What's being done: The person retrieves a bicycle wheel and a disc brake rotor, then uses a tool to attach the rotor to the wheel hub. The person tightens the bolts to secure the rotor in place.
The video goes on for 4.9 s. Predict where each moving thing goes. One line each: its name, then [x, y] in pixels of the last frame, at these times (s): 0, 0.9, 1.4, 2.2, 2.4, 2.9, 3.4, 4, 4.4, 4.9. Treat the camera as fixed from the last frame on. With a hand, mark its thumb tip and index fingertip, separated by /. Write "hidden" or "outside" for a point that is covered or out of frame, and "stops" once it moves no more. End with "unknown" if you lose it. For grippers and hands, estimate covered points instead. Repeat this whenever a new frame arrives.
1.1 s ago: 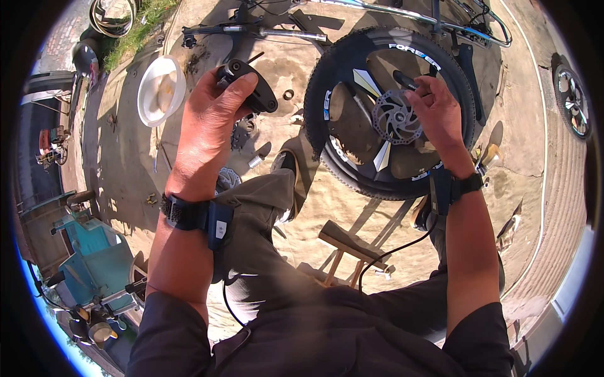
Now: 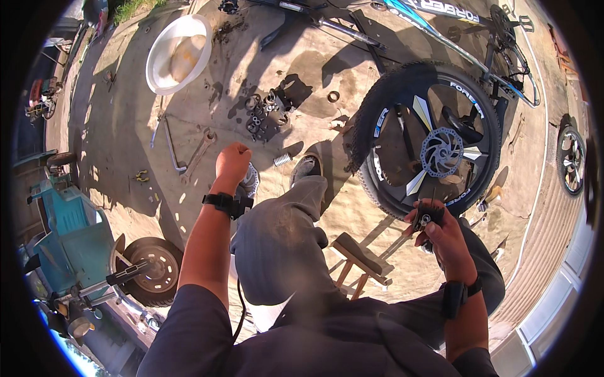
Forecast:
black folding hex key multi-tool: [428, 217] [396, 178] [400, 170] [403, 167] [405, 166] [405, 170] [423, 229] [503, 278] [494, 245] [540, 328]
left hand: [249, 152]/[246, 152] [257, 149]/[258, 143] [251, 147]/[251, 143] [268, 149]/[263, 146] [268, 153]/[262, 148] [263, 152]/[259, 151] [262, 97]/[262, 102] [417, 230]/[411, 224] [421, 216]/[415, 216] [541, 326]/[539, 317]
right hand: [426, 226]/[419, 203] [390, 189]/[382, 172] [396, 175]/[388, 164] [400, 171]/[391, 162] [403, 171]/[393, 163] [403, 176]/[393, 166] [420, 244]/[409, 216] [499, 303]/[503, 262] [500, 255]/[489, 233] [540, 333]/[547, 316]

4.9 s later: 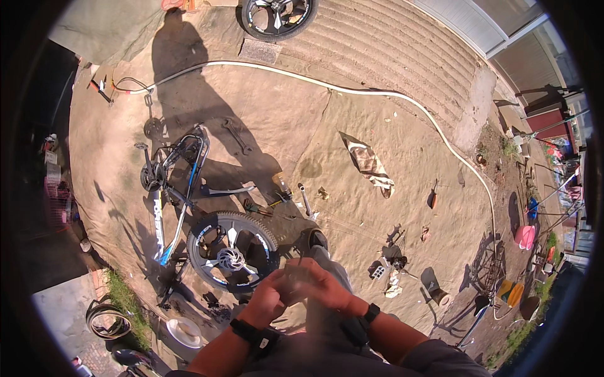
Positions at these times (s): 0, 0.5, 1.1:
black folding hex key multi-tool: [293, 284] [327, 118] [258, 1]
left hand: [293, 281]/[297, 268] [315, 113]/[332, 111] outside
right hand: [297, 286]/[291, 267] [320, 134]/[314, 93] outside

